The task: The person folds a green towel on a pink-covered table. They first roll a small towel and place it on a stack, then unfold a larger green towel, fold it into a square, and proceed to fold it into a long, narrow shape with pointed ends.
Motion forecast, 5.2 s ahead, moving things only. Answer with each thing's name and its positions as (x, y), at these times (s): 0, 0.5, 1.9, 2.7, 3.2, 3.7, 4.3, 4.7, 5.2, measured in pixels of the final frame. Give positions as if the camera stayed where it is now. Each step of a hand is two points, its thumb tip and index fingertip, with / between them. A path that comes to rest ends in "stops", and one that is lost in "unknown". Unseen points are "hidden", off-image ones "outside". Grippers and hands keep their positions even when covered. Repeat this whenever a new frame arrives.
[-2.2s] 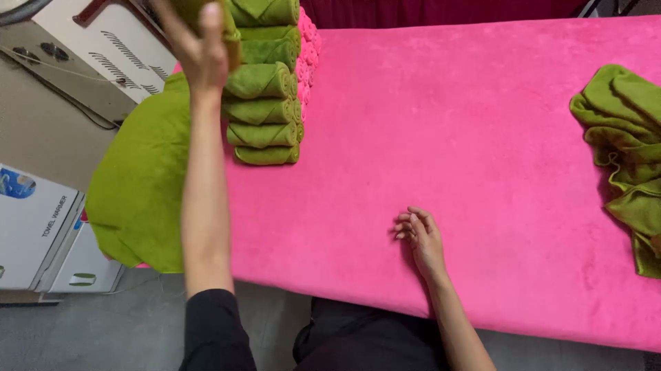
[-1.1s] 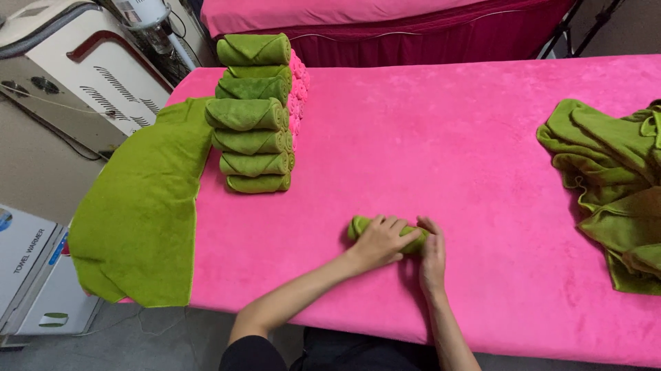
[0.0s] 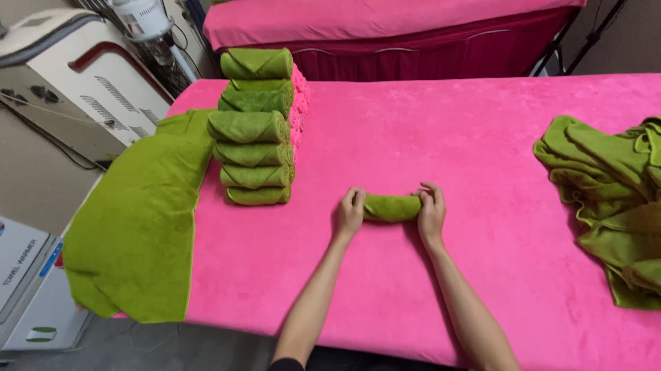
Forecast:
rolled green towel: (391, 208) (388, 211) (392, 213) (394, 199) (365, 204) (357, 211) (356, 215) stops
left hand: (362, 190)/(365, 197) (360, 193)/(366, 196) (371, 201)/(369, 200) (398, 216)/(394, 180) (372, 204)/(365, 185) (340, 181)/(332, 175) (331, 184)/(331, 179) (332, 181)/(343, 180) (302, 181)/(327, 179)
right hand: (423, 192)/(420, 183) (420, 194)/(413, 194) (418, 198)/(413, 195) (440, 197)/(424, 184) (391, 221)/(377, 211) (378, 224)/(372, 217) (377, 227)/(368, 218) (383, 220)/(368, 216) (382, 222)/(366, 216)

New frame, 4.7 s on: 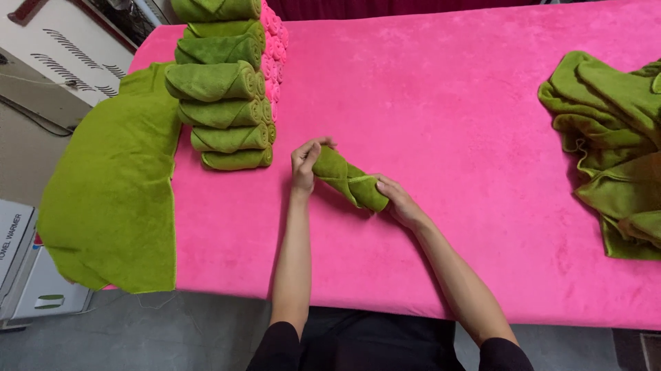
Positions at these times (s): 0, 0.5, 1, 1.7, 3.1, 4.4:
rolled green towel: (349, 179) (344, 181) (346, 170) (331, 167) (202, 6) (213, 19)
left hand: (317, 140)/(330, 138) (284, 142)/(312, 138) (352, 150)/(329, 145) (323, 162)/(336, 146) (220, 16)/outside (352, 163)/(352, 142)
right hand: (375, 181)/(358, 177) (373, 182)/(356, 176) (368, 186)/(360, 174) (369, 200)/(370, 168) (367, 195)/(369, 172) (392, 170)/(397, 154)

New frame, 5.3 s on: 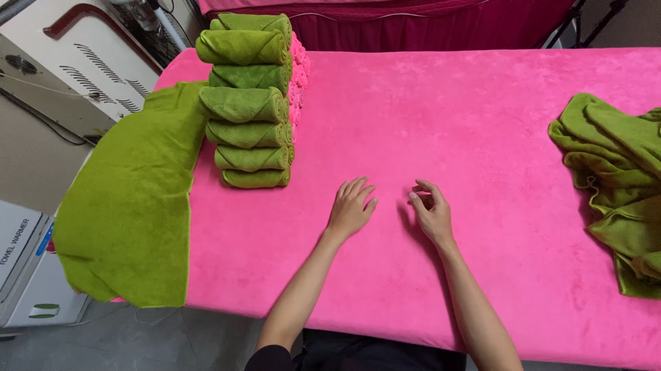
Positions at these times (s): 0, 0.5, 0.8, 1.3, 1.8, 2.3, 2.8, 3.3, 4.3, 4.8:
rectangular green towel: hidden hidden hidden hidden hidden hidden outside outside (439, 213) (437, 215)
left hand: (377, 200)/(374, 187) (376, 200)/(374, 187) (376, 200)/(374, 187) (376, 200)/(374, 187) (376, 200)/(374, 188) (375, 199)/(373, 187) (384, 200)/(381, 187) (380, 196)/(379, 183) (360, 191)/(356, 183) (375, 203)/(374, 186)
right hand: (411, 194)/(417, 180) (409, 195)/(414, 180) (409, 195)/(414, 180) (408, 196)/(413, 181) (408, 196)/(412, 180) (410, 195)/(413, 181) outside outside (399, 198)/(403, 177) (401, 198)/(404, 176)

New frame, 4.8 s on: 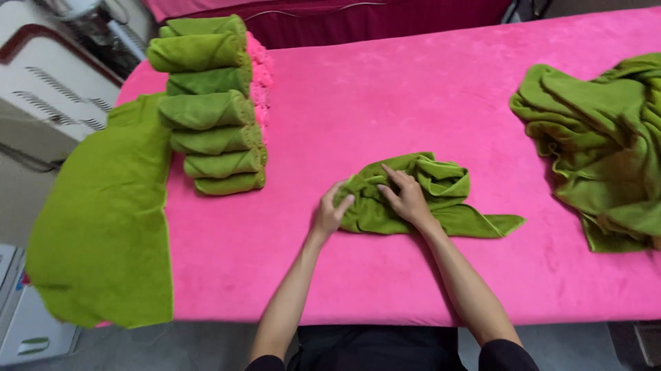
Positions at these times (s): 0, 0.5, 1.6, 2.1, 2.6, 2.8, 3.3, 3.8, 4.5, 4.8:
rectangular green towel: (415, 199) (410, 198) (417, 198) (404, 199) (406, 202) (410, 207) (400, 234) (359, 268) (367, 257) (364, 217)
left hand: (354, 194)/(351, 178) (345, 200)/(344, 194) (331, 206)/(347, 198) (321, 202)/(331, 196) (316, 194)/(316, 191) (311, 193)/(313, 191) (279, 200)/(286, 196) (385, 247)/(392, 235) (308, 228)/(318, 224) (298, 154)/(310, 146)
right hand: (379, 187)/(379, 165) (383, 186)/(397, 192) (376, 208)/(385, 206) (423, 196)/(419, 181) (476, 193)/(476, 191) (500, 197)/(505, 195) (510, 213)/(523, 213) (398, 242)/(403, 235) (448, 236)/(452, 232) (465, 169)/(466, 170)

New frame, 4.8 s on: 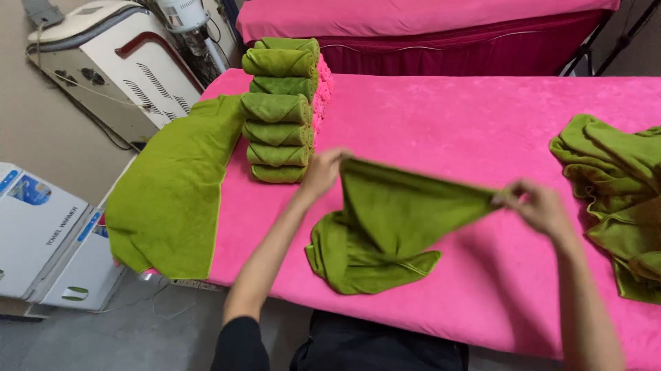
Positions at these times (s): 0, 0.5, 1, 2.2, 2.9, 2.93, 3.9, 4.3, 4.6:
rectangular green towel: (393, 225) (422, 102) (454, 151) (426, 158) (425, 177) (423, 180) (413, 245) (415, 222) (428, 216)
left hand: (343, 156)/(355, 151) (314, 37)/(336, 32) (339, 116)/(350, 112) (341, 237)/(345, 232) (315, 278)/(331, 275) (310, 281)/(329, 277) (283, 352)/(296, 351) (380, 325)/(385, 322) (416, 297)/(424, 289)

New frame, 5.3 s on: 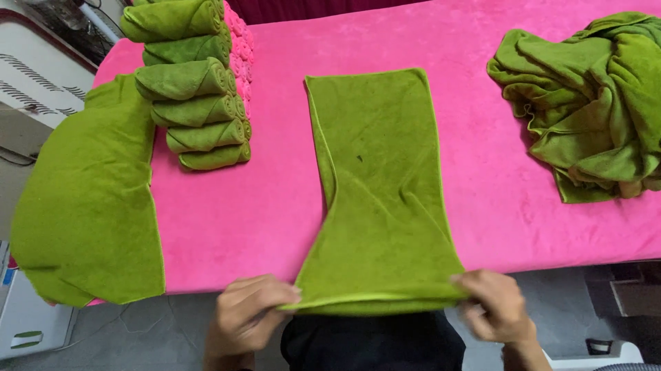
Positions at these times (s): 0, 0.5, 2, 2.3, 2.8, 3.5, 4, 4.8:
rectangular green towel: (380, 201) (366, 204) (383, 242) (376, 217) (373, 191) (374, 179) stops
left hand: (291, 308)/(295, 302) (273, 327)/(281, 330) unknown
right hand: (470, 302)/(457, 279) (446, 292)/(436, 285) outside (556, 294)/(532, 285) (430, 147)/(432, 141) (417, 107)/(418, 103) (420, 113)/(418, 108) (420, 109)/(419, 100)

